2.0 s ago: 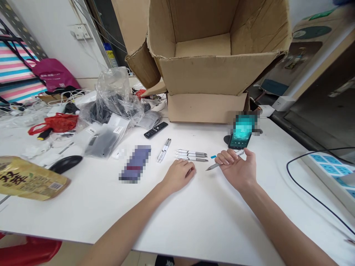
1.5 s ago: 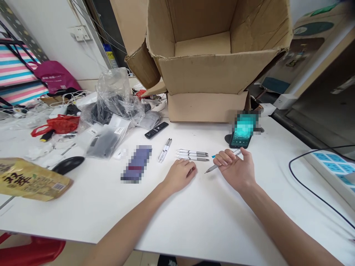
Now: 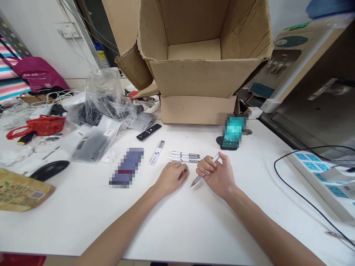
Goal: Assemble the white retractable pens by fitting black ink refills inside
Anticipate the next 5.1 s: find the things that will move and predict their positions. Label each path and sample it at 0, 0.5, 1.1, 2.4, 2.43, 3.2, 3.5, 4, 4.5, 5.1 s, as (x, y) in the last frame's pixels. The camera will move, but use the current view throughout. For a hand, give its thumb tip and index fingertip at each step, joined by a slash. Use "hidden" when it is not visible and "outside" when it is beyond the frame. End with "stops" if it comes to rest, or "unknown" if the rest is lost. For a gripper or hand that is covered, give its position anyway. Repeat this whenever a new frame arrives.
right hand: (217, 151)/(218, 166) (217, 153)/(218, 167) (217, 152)/(218, 166) (220, 151)/(220, 165) (221, 150)/(221, 165) (223, 150)/(223, 166) (225, 151)/(225, 166) (225, 151)/(224, 166) stops

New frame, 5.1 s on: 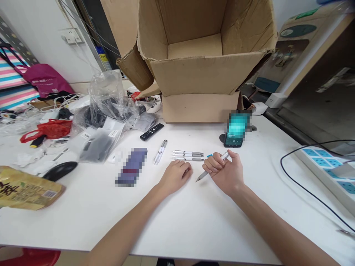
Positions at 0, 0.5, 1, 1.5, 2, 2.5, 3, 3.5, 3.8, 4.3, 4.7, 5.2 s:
white retractable pen: (212, 167) (212, 166) (222, 159) (208, 168) (205, 166) (173, 146) (167, 150) stops
left hand: (191, 170)/(190, 173) (190, 170)/(190, 173) (190, 170)/(191, 172) (189, 168)/(188, 174) (195, 177)/(193, 178) (171, 154)/(170, 154) (168, 159)/(163, 161) (166, 158)/(162, 161) (176, 159)/(173, 162) (182, 164)/(183, 160) stops
right hand: (226, 150)/(226, 165) (225, 149)/(224, 165) (231, 151)/(219, 168) (191, 178)/(196, 179) (195, 168)/(193, 172) (196, 165)/(195, 160) (199, 162)/(200, 159) (215, 151)/(220, 148) (217, 150)/(221, 147) (214, 151)/(216, 148) (211, 152)/(213, 151) (200, 164)/(197, 162)

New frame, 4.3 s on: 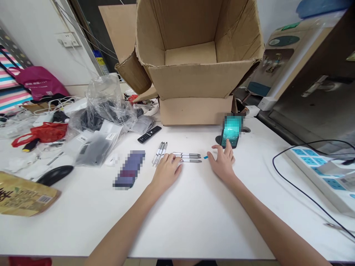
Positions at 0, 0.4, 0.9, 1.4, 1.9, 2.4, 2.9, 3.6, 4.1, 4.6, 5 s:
white retractable pen: (185, 160) (185, 160) (186, 160) (187, 163) (187, 167) (187, 171) (188, 168) (186, 166) (187, 168) (175, 167) (172, 162)
black ink refill: hidden hidden hidden hidden hidden hidden hidden hidden hidden (190, 163) (184, 155)
grey pen grip tip: (196, 161) (196, 161) (195, 161) (196, 164) hidden hidden hidden (195, 166) (198, 168) (202, 163) (211, 158)
left hand: (180, 165)/(181, 162) (180, 166)/(182, 163) (179, 166)/(182, 161) (181, 168)/(188, 164) (186, 169)/(185, 169) (186, 173)/(183, 175) (183, 169)/(186, 170) (187, 169)/(187, 169) (187, 170)/(188, 170) (181, 164)/(181, 167) (176, 159)/(178, 164)
right hand: (210, 153)/(212, 150) (208, 154)/(209, 152) (197, 166)/(194, 163) (195, 166)/(192, 164) (193, 170)/(189, 171) (195, 170)/(191, 173) (194, 168)/(191, 165) (194, 168)/(192, 159) (193, 171)/(190, 156) (197, 164)/(194, 153) (209, 157)/(207, 156)

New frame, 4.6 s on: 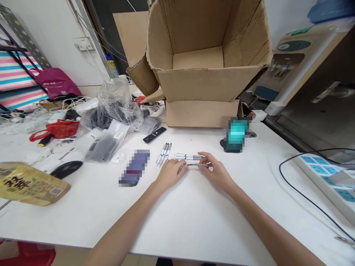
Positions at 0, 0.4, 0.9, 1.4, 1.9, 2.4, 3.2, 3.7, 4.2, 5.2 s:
black ink refill: (194, 165) (188, 157) (195, 162) (194, 166) (192, 164) (192, 165) stops
grey pen grip tip: (206, 165) (215, 160) (206, 159) (204, 157) stops
left hand: (185, 166)/(185, 169) (180, 160)/(182, 165) (186, 164)/(185, 168) (187, 165)/(186, 171) (182, 161)/(180, 172) stops
right hand: (201, 166)/(198, 155) (213, 159)/(211, 158) (206, 158)/(203, 159) (200, 166)/(200, 171) (201, 161)/(202, 171) (200, 164)/(200, 171) (199, 165)/(200, 172) (199, 165)/(200, 170) (198, 166)/(199, 169) (221, 141)/(247, 138)

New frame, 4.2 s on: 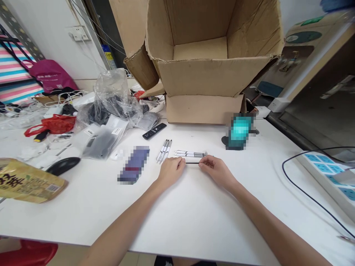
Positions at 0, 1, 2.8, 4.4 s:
right hand: (199, 163)/(200, 167) (223, 138)/(250, 135) unknown

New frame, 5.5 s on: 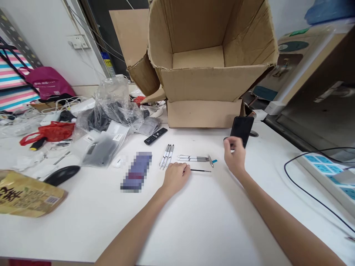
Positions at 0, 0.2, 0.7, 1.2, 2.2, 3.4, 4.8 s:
white retractable pen: (183, 170) (183, 170) (182, 168) (182, 168) (183, 169) (183, 169) (189, 175)
left hand: (186, 166)/(186, 177) (186, 165)/(185, 175) (185, 164)/(184, 174) (186, 163)/(183, 174) (187, 164)/(183, 174) (187, 165)/(184, 175) (194, 170)/(192, 180)
right hand: (225, 142)/(227, 145) (211, 154)/(212, 170) (205, 167)/(206, 171) (207, 164)/(208, 172) (207, 166)/(207, 169) (208, 166)/(209, 173) (202, 175)/(205, 180)

